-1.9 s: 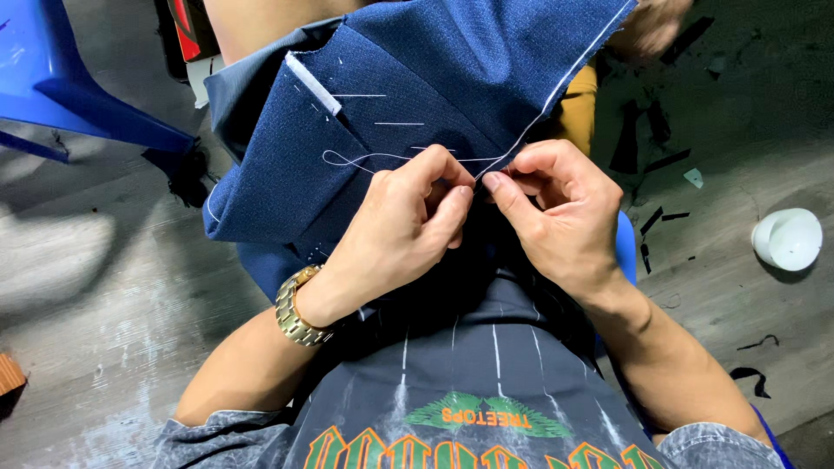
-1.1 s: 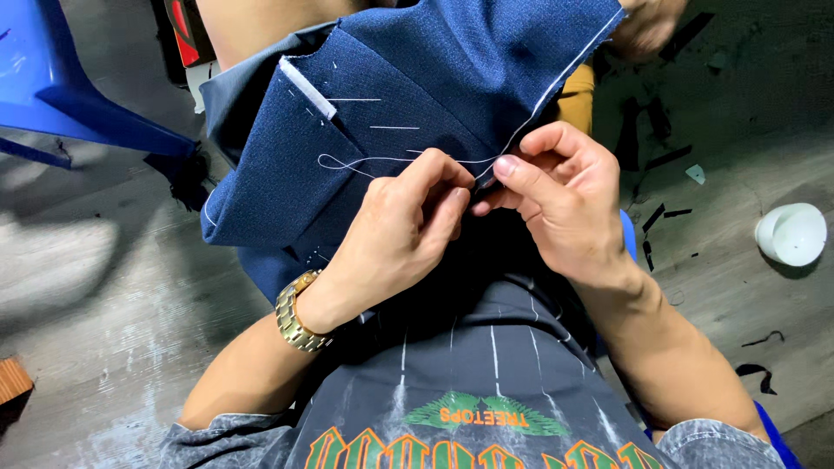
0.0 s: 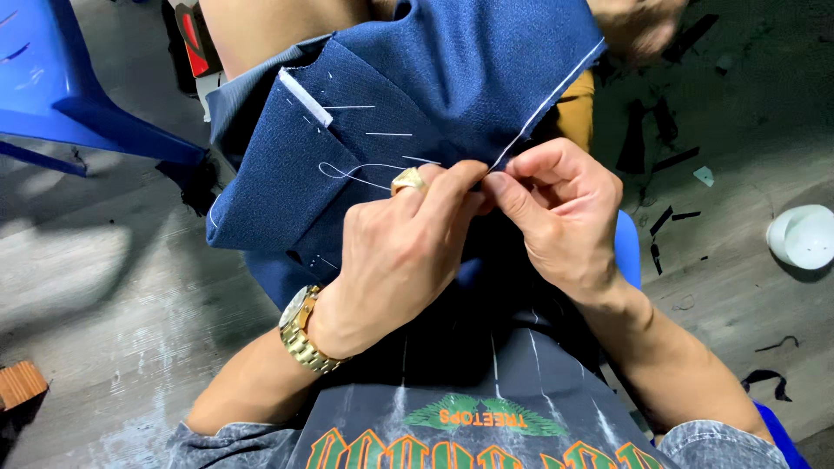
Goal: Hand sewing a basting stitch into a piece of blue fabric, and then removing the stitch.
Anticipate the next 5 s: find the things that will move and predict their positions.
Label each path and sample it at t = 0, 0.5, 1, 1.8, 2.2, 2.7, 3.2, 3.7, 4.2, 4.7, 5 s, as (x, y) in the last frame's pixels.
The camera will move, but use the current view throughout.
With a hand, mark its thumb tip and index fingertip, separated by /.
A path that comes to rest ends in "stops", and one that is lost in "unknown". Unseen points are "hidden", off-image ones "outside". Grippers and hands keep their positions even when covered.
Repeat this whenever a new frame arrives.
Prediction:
needle with white thread: (480, 185) (399, 253) (366, 334) (464, 194) (464, 193) (465, 190) (466, 198) (465, 201) (490, 202) (408, 286) (371, 336)
left hand: (473, 193)/(476, 186) (326, 240)/(321, 273) outside (455, 208)/(456, 213) (455, 208)/(455, 213) (457, 204)/(458, 208) (457, 209)/(458, 214) (450, 208)/(447, 211) (459, 212)/(479, 221) (377, 343)/(340, 357) (204, 435)/(200, 468)
right hand: (488, 181)/(511, 177) (503, 160)/(522, 165) (495, 161)/(520, 160) (480, 185)/(496, 183) (482, 185)/(498, 184) (479, 190)/(499, 190) (488, 179)/(503, 176) (488, 187)/(511, 179) (490, 199)/(508, 197) (491, 178)/(511, 182) (499, 167)/(521, 161)

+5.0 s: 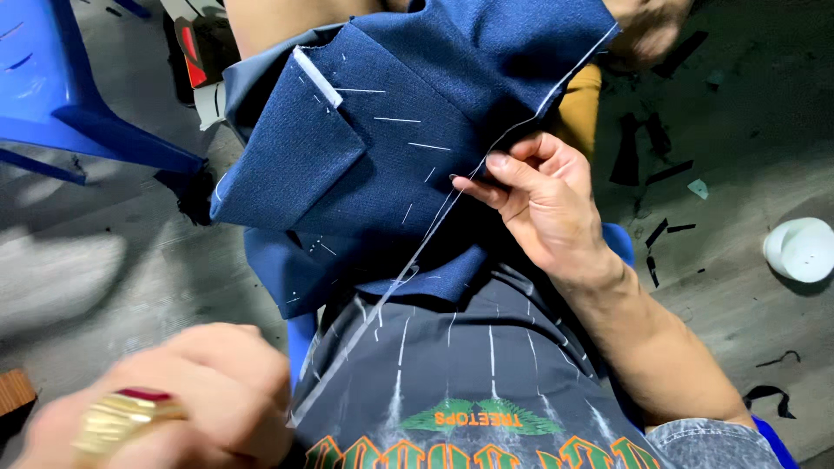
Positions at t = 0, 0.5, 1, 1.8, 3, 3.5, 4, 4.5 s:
needle with white thread: (365, 326) (425, 186) (454, 194) (458, 198) (352, 315) (452, 192) (456, 191) (462, 190)
left hand: (192, 421)/(187, 457) (402, 200)/(412, 198) (446, 209)/(448, 215) (449, 207)/(450, 212) (174, 361)/(195, 388) (439, 200)/(439, 209) (450, 202)/(449, 210) (452, 198)/(454, 201)
right hand: (493, 164)/(515, 158) (467, 194)/(483, 189) (473, 195)/(491, 197) (477, 184)/(492, 187) (486, 169)/(506, 171) (468, 192)/(489, 191) (470, 192)/(490, 199) (484, 177)/(502, 177)

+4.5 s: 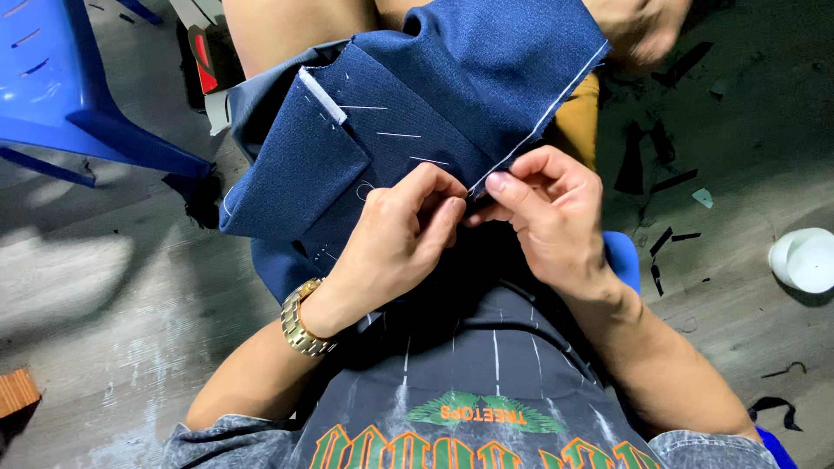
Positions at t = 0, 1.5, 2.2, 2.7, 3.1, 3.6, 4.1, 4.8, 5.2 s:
needle with white thread: (469, 195) (401, 220) (354, 277) (434, 167) (465, 194) (466, 193) (470, 195) (469, 202) (493, 191)
left hand: (459, 203)/(461, 207) (316, 188)/(316, 188) (140, 379)/(207, 414) (410, 172)/(417, 173) (456, 210)/(466, 210) (457, 208)/(466, 208) (460, 206)/(468, 205) (454, 208)/(460, 209) (473, 191)/(474, 201)
right hand: (490, 184)/(508, 184) (498, 176)/(522, 178) (494, 173)/(519, 176) (481, 189)/(502, 187) (485, 191)/(503, 188) (481, 193)/(499, 197) (495, 175)/(513, 179) (488, 188)/(504, 193) (491, 194)/(513, 203)

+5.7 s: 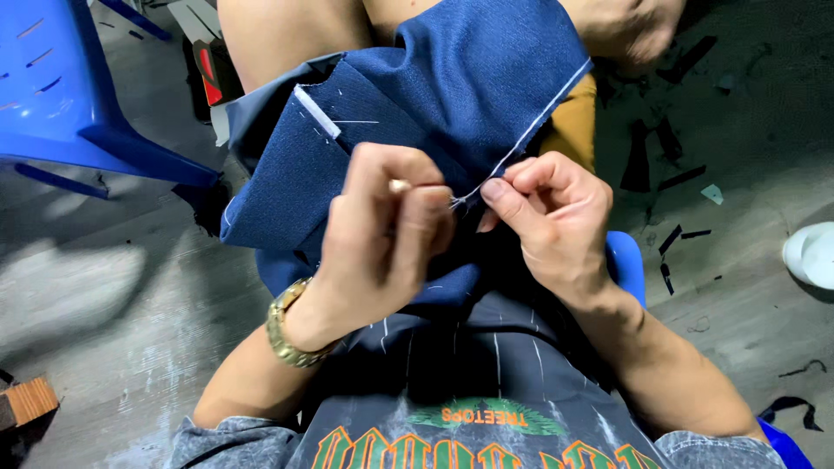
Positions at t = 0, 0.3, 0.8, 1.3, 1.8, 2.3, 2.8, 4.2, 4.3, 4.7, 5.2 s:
needle with white thread: (450, 199) (339, 239) (349, 151) (469, 193) (477, 190) (477, 194) (468, 200) (365, 184) (444, 191) (472, 196) (470, 196)
left hand: (430, 192)/(426, 187) (267, 235)/(278, 242) (288, 125)/(288, 121) (460, 207)/(464, 213) (471, 194)/(467, 205) (460, 199)/(464, 206) (442, 205)/(453, 203) (271, 154)/(263, 119) (412, 180)/(418, 172) (463, 209)/(464, 217) (459, 209)/(463, 215)
right hand: (488, 186)/(517, 202) (496, 174)/(513, 181) (477, 189)/(502, 193) (484, 191)/(506, 205) (487, 190)/(510, 202) (500, 176)/(515, 181) (493, 181)/(515, 184) (484, 196)/(509, 188) (487, 191)/(509, 188) (493, 190)/(514, 194) (492, 192)/(514, 197)

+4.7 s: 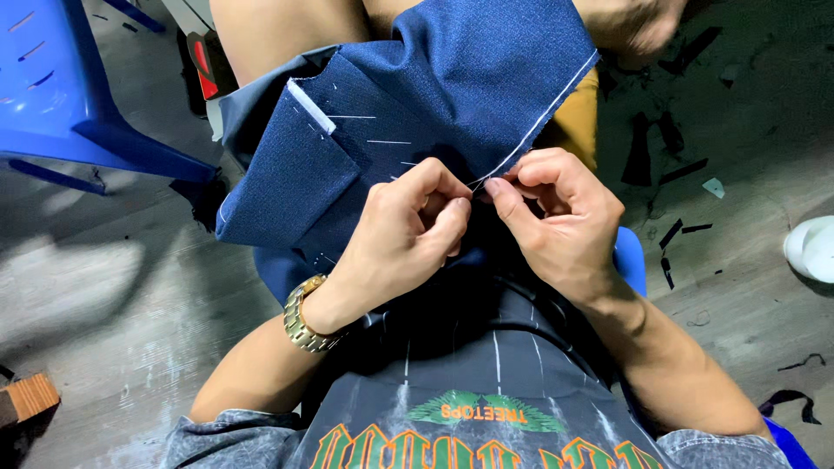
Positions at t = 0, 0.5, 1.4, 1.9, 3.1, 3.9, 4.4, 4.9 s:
needle with white thread: (473, 191) (471, 191) (479, 193) (472, 197) (370, 269) (481, 186) (487, 179) (489, 181)
left hand: (464, 205)/(465, 212) (460, 204)/(464, 210) (464, 194)/(467, 206) (452, 207)/(455, 210) (176, 326)/(227, 356) (473, 200)/(471, 205) (478, 189)/(480, 194) (477, 190)/(476, 197)
right hand: (494, 185)/(516, 189) (494, 187)/(516, 192) (505, 170)/(524, 173) (502, 178)/(525, 179) (500, 172)/(520, 184) (500, 184)/(523, 188) (503, 179)/(527, 183) (511, 169)/(530, 176)

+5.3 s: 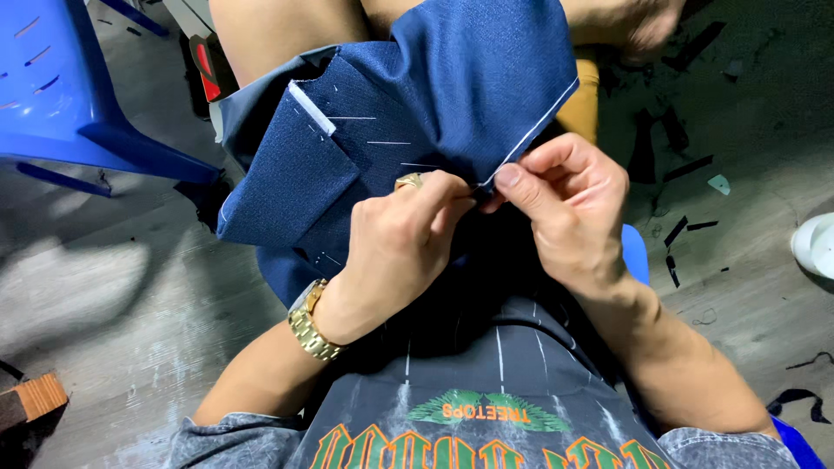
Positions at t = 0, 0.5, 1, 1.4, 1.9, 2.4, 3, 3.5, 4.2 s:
needle with white thread: (477, 190) (501, 182) (392, 252) (464, 176) (489, 184) (492, 179) (489, 186) (517, 178) (385, 182)
left hand: (466, 199)/(462, 201) (466, 203)/(487, 193) (306, 284)/(220, 285) (437, 178)/(441, 171) (482, 197)/(479, 205) (481, 192)/(486, 194) (480, 198)/(477, 198) (490, 190)/(501, 197) (262, 199)/(251, 181)
right hand: (503, 172)/(527, 173) (504, 184)/(522, 203) (502, 173)/(524, 184) (499, 178)/(521, 174) (502, 181)/(525, 189) (514, 171)/(536, 170) (520, 166)/(543, 163) (506, 189)/(523, 204) (501, 176)/(525, 187)

